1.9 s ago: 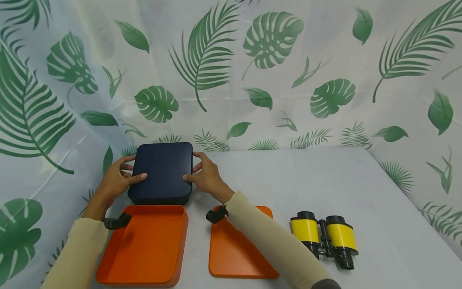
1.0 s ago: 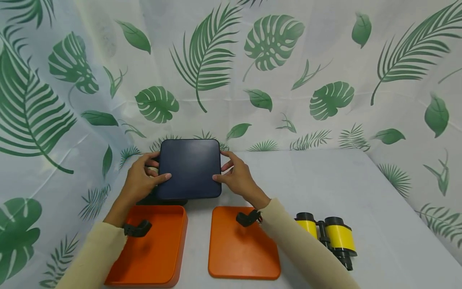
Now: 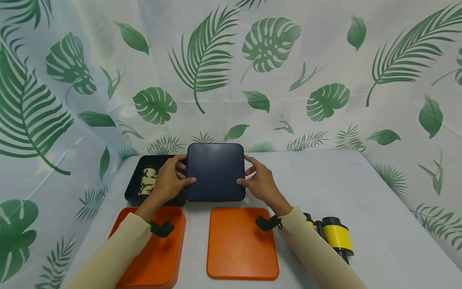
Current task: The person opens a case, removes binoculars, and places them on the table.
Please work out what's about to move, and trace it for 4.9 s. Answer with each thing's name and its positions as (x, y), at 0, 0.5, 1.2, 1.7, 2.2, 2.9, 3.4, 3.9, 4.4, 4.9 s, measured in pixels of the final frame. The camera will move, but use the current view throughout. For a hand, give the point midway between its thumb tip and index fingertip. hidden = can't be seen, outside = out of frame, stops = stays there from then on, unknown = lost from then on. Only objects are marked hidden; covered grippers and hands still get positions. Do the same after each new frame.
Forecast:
dark blue square lid: (216, 172) (224, 174) (230, 176) (232, 176) (234, 178) stops
left hand: (199, 166) (209, 168) (215, 170) (218, 172) (219, 174) (221, 177) (221, 175) (204, 166) (181, 166) (167, 167)
right hand: (248, 167) (256, 170) (261, 172) (264, 173) (264, 174) (264, 178) (260, 178) (241, 169) (221, 169) (200, 173)

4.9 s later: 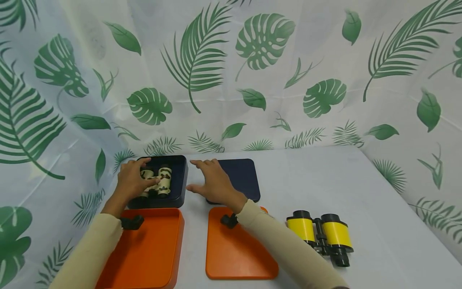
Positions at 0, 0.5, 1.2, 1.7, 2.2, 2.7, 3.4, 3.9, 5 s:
camouflage binoculars: (154, 181) (154, 181) (154, 181) (158, 181) (158, 181) (157, 180) (157, 178) (158, 174) (182, 173)
left hand: (163, 168) (161, 173) (160, 178) (162, 178) (160, 178) (160, 178) (159, 175) (157, 171) (182, 168)
right hand: (197, 174) (183, 175) (177, 175) (176, 174) (172, 176) (172, 175) (171, 173) (172, 168) (198, 167)

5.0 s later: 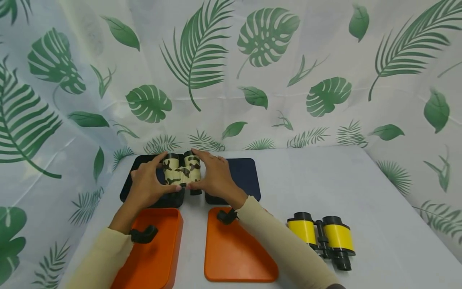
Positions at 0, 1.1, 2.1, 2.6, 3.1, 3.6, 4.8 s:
camouflage binoculars: (182, 173) (220, 176) (249, 173) (263, 173) (276, 175) (286, 176) (296, 179)
left hand: (181, 168) (221, 171) (251, 166) (264, 166) (277, 168) (287, 169) (298, 173)
right hand: (197, 167) (235, 171) (266, 168) (279, 167) (291, 170) (301, 171) (312, 176)

